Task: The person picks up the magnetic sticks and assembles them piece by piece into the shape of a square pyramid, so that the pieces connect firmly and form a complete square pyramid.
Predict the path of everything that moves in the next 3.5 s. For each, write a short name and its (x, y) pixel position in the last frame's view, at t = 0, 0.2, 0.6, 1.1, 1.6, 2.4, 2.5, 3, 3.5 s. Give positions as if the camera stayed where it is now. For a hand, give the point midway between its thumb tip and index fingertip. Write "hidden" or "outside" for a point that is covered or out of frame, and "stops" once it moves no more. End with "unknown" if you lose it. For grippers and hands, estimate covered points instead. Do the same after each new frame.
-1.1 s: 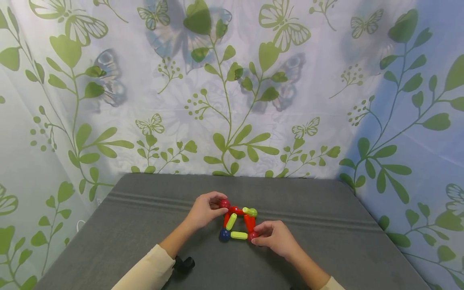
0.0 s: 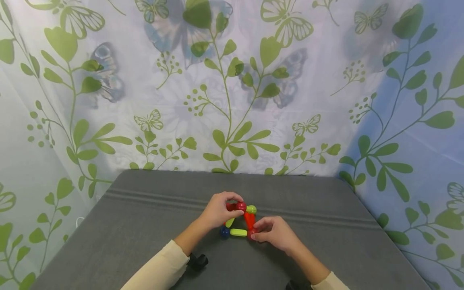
left hand: (247, 209) (246, 210) (245, 210) (237, 219) (237, 216) (233, 226) (230, 229) (228, 227) (228, 225)
right hand: (255, 234) (255, 234) (256, 234) (252, 225) (251, 225) (255, 233) (255, 234) (254, 229) (253, 226)

